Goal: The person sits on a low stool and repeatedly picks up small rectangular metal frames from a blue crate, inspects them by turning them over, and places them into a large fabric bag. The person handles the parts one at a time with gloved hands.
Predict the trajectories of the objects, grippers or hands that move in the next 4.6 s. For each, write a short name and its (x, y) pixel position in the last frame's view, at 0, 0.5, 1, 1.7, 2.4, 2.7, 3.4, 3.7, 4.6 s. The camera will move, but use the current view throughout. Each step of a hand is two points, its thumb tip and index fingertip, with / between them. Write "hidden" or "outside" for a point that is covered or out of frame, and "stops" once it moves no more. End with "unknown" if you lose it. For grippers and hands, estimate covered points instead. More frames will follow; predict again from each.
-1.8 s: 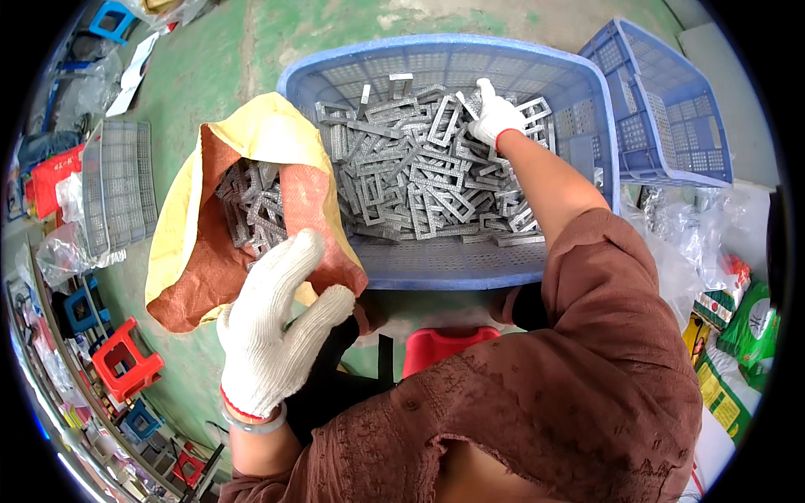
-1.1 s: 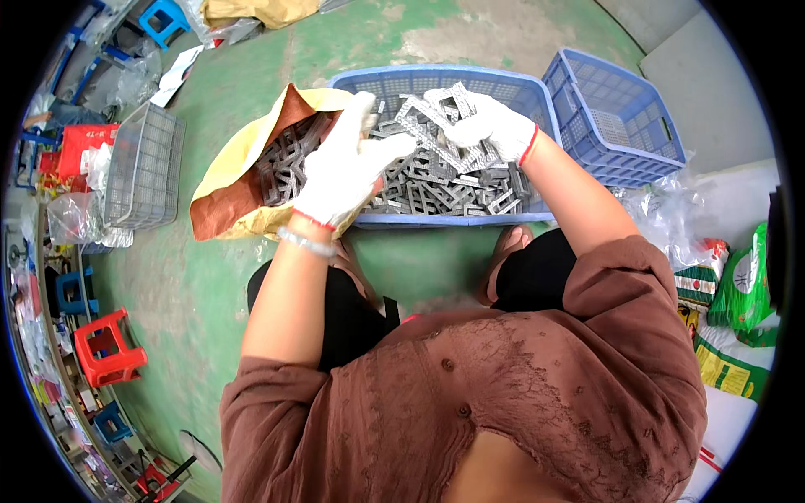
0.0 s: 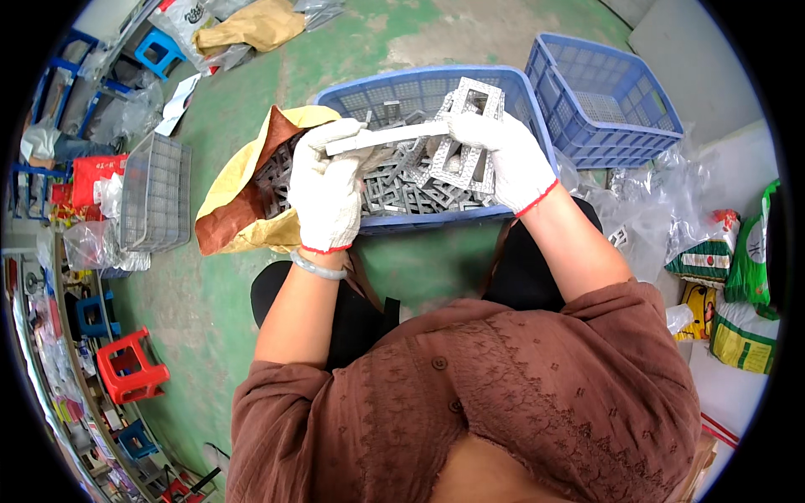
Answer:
bunch of rectangular metal frames: (468, 136) (473, 135) (478, 139) (476, 137) (485, 138) (484, 137) (474, 137) (478, 140) (472, 154)
rectangular metal frame: (387, 136) (400, 137) (407, 141) (417, 144) (413, 158) (411, 159) (325, 159) (294, 161) (294, 161)
rectangular metal frame: hidden hidden hidden hidden (442, 119) (435, 122) (431, 140) (432, 130) (404, 125)
left hand: (352, 153)/(347, 126) (374, 151)/(369, 133) (402, 166)/(380, 134) (376, 151)/(375, 130) (383, 181)/(329, 106) (375, 182)/(301, 106) (298, 135)/(271, 124) (422, 167)/(429, 157) (367, 159)/(367, 125)
right hand: (456, 124)/(445, 116) (463, 121)/(449, 115) (467, 120)/(451, 119) (467, 121)/(458, 116) (470, 128)/(461, 107) (465, 125)/(456, 103) (465, 123)/(455, 116) (468, 130)/(451, 106) (459, 147)/(444, 114)

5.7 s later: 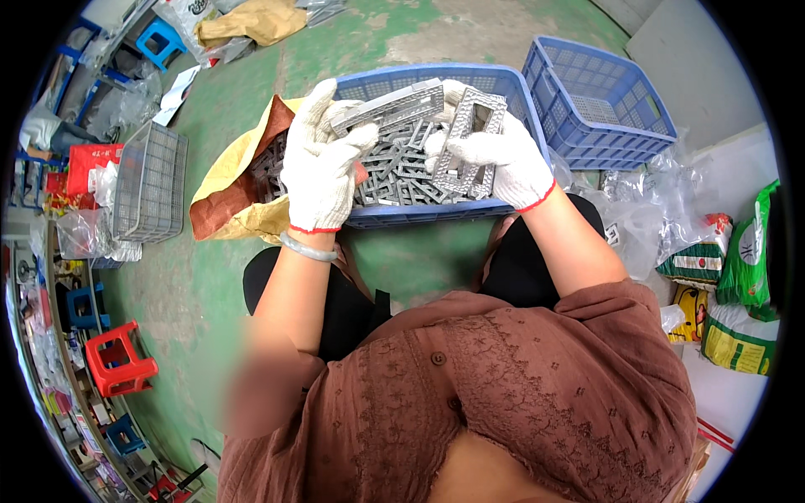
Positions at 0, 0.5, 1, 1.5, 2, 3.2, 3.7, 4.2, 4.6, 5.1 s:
rectangular metal frame: (389, 107) (398, 115) (400, 115) (407, 111) (411, 112) (385, 110) (297, 140) hidden hidden hidden
rectangular metal frame: hidden hidden hidden hidden hidden hidden hidden (457, 126) (435, 115) (414, 128)
left hand: (360, 134)/(332, 87) (360, 148)/(339, 86) (364, 150)/(338, 87) (380, 142)/(346, 88) (398, 143)/(370, 101) (353, 134)/(355, 115) (284, 136)/(273, 126) (440, 168)/(437, 178) (408, 147)/(418, 144) (360, 124)/(381, 124)
right hand: (461, 143)/(443, 94) (459, 141)/(445, 94) (463, 141)/(446, 91) (454, 141)/(440, 103) (453, 142)/(441, 113) (459, 144)/(447, 94) (464, 126)/(451, 93) (471, 114)/(446, 90) (448, 130)/(431, 97) (467, 105)/(444, 97)

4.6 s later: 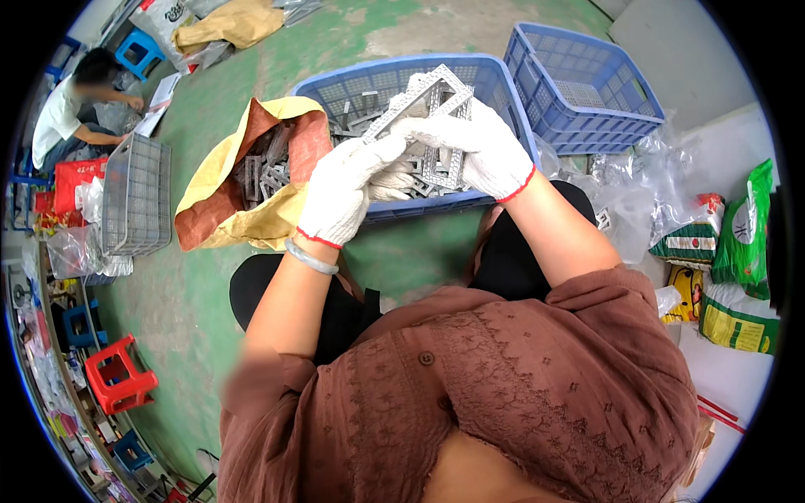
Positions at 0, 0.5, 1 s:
rectangular metal frame: (415, 108) (394, 123) (389, 125)
left hand: (388, 143)/(399, 139) (338, 122)/(361, 120) (342, 121)/(365, 120)
right hand: (429, 123)/(410, 90) (447, 96)/(423, 89) (441, 111)/(424, 95)

